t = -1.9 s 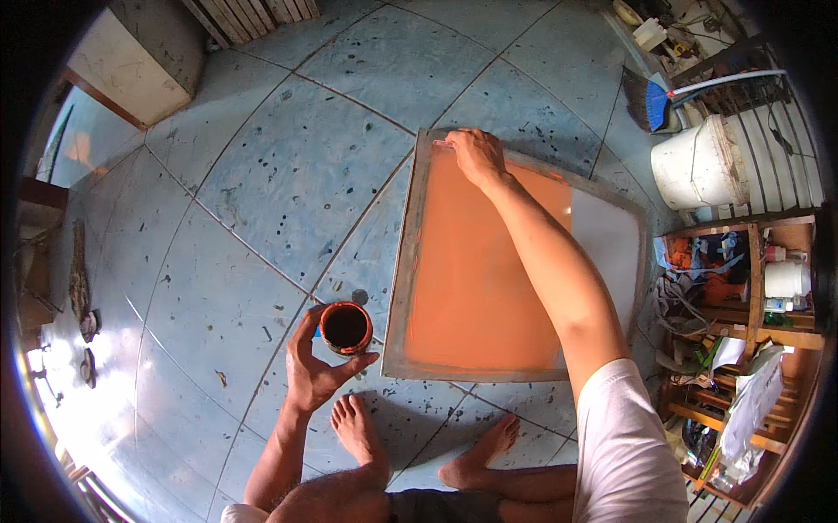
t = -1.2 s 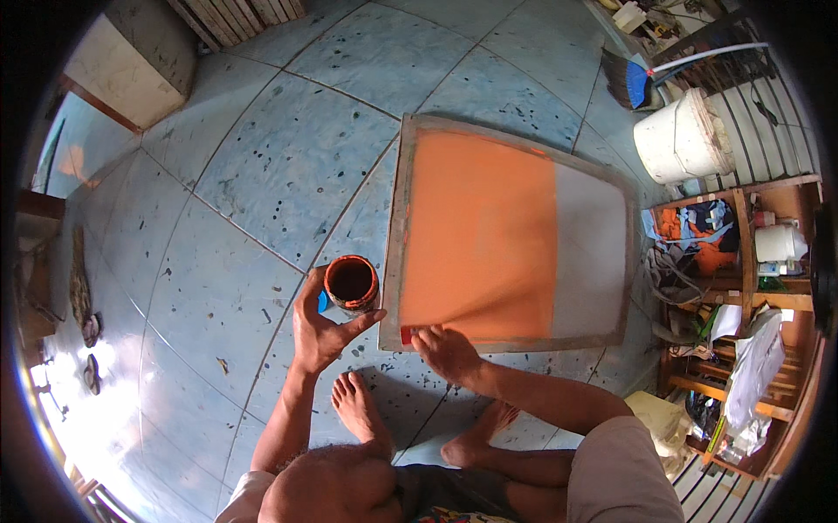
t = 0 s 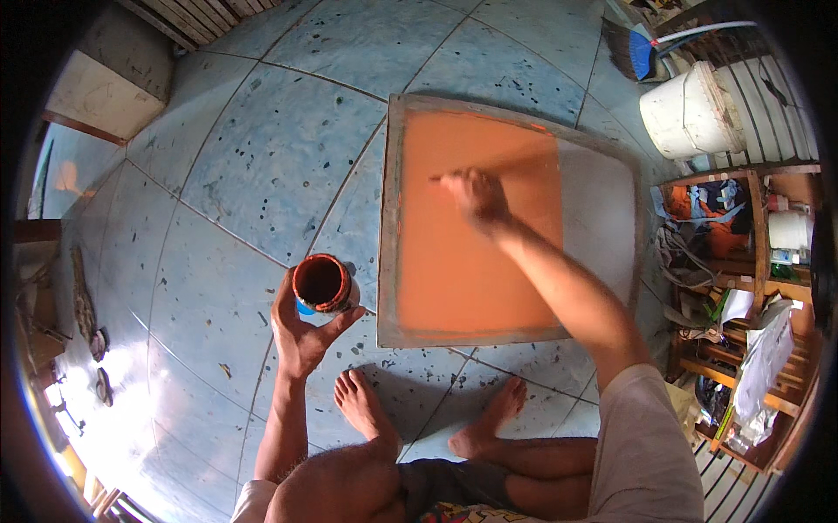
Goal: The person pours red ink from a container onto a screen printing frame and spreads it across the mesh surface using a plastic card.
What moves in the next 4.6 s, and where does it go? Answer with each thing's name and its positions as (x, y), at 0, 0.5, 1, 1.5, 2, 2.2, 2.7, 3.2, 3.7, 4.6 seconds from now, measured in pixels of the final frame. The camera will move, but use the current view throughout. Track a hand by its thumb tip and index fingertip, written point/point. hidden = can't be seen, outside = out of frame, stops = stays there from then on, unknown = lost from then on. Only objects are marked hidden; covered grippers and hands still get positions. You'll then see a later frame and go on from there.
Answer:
small open jar of red ink: (323, 285) (341, 289) (333, 293) (349, 283) (354, 289) (342, 296) (337, 308) (378, 292) (357, 311) (384, 303)
red and white plastic card: (441, 179) (446, 334) (478, 116) (471, 211) (490, 276) (496, 162) (498, 144) (498, 332) (543, 133) (543, 259)
left hand: (363, 311)/(325, 270) (379, 320)/(339, 274) (373, 319)/(333, 277) (384, 313)/(348, 271) (393, 321)/(354, 277) (384, 322)/(344, 281) (377, 333)/(338, 293) (414, 325)/(378, 277) (397, 334)/(355, 289) (419, 334)/(381, 285)
right hand: (451, 185)/(442, 181) (459, 338)/(454, 329) (495, 115)/(487, 114) (483, 220)/(471, 212) (509, 285)/(488, 274) (516, 169)/(512, 172) (506, 149)/(499, 145) (515, 339)/(506, 323) (556, 137)/(552, 136) (549, 263)/(537, 255)

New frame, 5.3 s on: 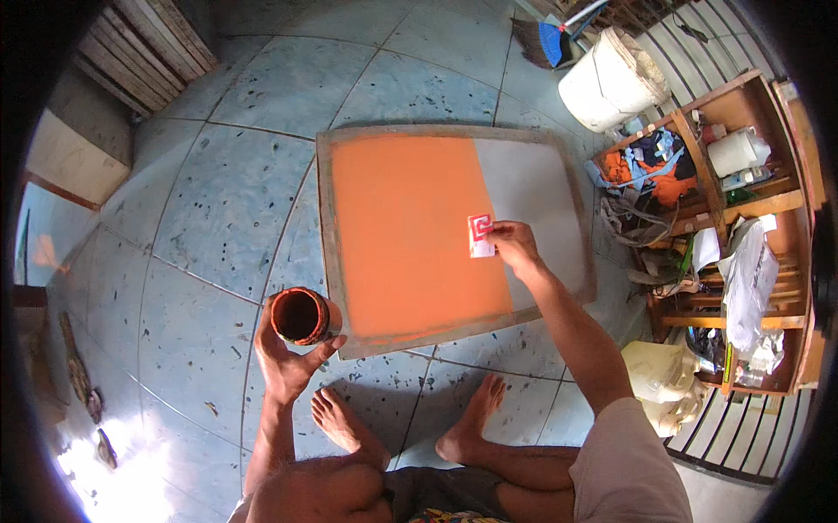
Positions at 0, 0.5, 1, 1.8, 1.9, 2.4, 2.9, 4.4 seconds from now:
small open jar of red ink: (304, 316) (276, 334) (286, 320) (259, 320) (270, 312) (288, 307) (294, 298) (309, 311)
red and white plastic card: (481, 235) (499, 214) (450, 212) (493, 228) (481, 236) (464, 250) (375, 290) (403, 270)
left hand: (344, 339)/(306, 302) (314, 351)/(275, 319) (319, 341)/(279, 309) (298, 335)/(259, 305) (311, 328)/(270, 297) (312, 333)/(272, 302) (333, 320)/(294, 288) (348, 335)/(310, 297)
right hand: (484, 236)/(484, 231) (499, 210)/(502, 209) (437, 214)/(437, 213) (492, 235)/(492, 231) (481, 238)/(481, 234) (440, 255)/(444, 253) (375, 304)/(376, 297) (396, 281)/(398, 268)

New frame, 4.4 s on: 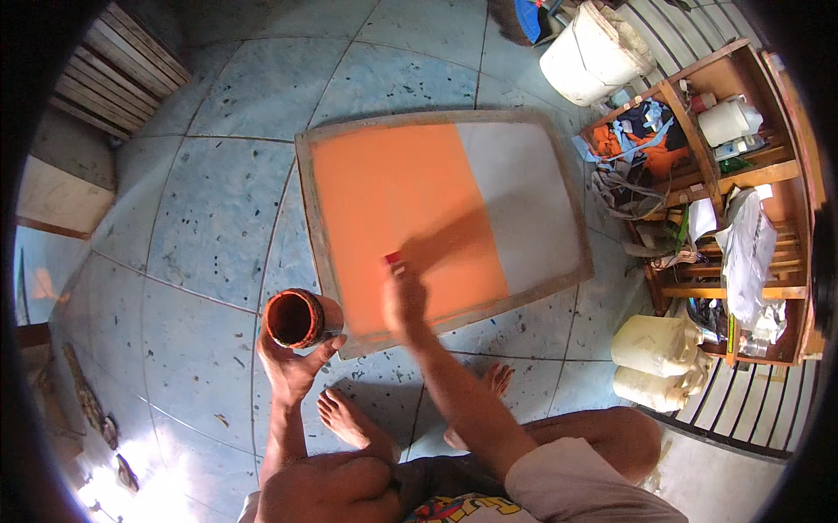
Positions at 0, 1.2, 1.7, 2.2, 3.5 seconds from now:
small open jar of red ink: (301, 319) (272, 348) (269, 339) (257, 330) (239, 349)
red and white plastic card: (394, 264) (423, 163) (301, 206) (456, 132) (297, 173)
left hand: (343, 339)/(301, 305) (309, 362)/(273, 333) (309, 351)/(269, 320) (293, 340)/(258, 317) (278, 353)/(239, 335)
right hand: (388, 276)/(389, 263) (409, 168)/(417, 169) (312, 200)/(321, 208) (456, 133)/(459, 135) (303, 165)/(319, 173)

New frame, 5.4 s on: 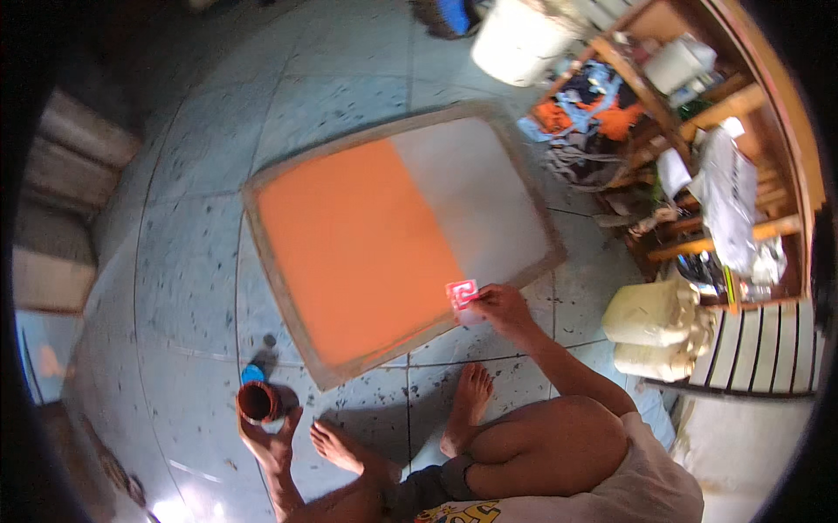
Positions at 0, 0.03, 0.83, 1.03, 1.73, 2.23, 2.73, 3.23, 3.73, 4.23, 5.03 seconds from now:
small open jar of red ink: (263, 401) (266, 401) (337, 270) (551, 232) (578, 310) (588, 305) stops
red and white plastic card: (462, 295) (463, 299) (563, 308) (595, 325) (627, 286) (616, 262) (601, 245) (601, 236) (606, 236) stops
gray cloth strip rag: (581, 162) (581, 162) (581, 162) (581, 162) (581, 162) (581, 162) (600, 181) (609, 188) (609, 203) (608, 205) (597, 206)
left hand: (295, 410)/(257, 390) (296, 411)/(258, 390) (347, 310)/(304, 240) (505, 272)/(495, 209) (562, 330)/(564, 294) (561, 185)/(568, 170) (585, 198)/(577, 197) (608, 218)/(603, 210) (617, 217)/(602, 224) (616, 209)/(596, 225) (610, 238)/(595, 247)
right hand: (467, 305)/(471, 302) (468, 307)/(471, 305) (567, 319)/(563, 318) (597, 331)/(592, 333) (632, 292)/(626, 290) (621, 269)/(617, 268) (606, 251)/(600, 250) (606, 239)/(602, 242) (611, 239)/(609, 240) stops

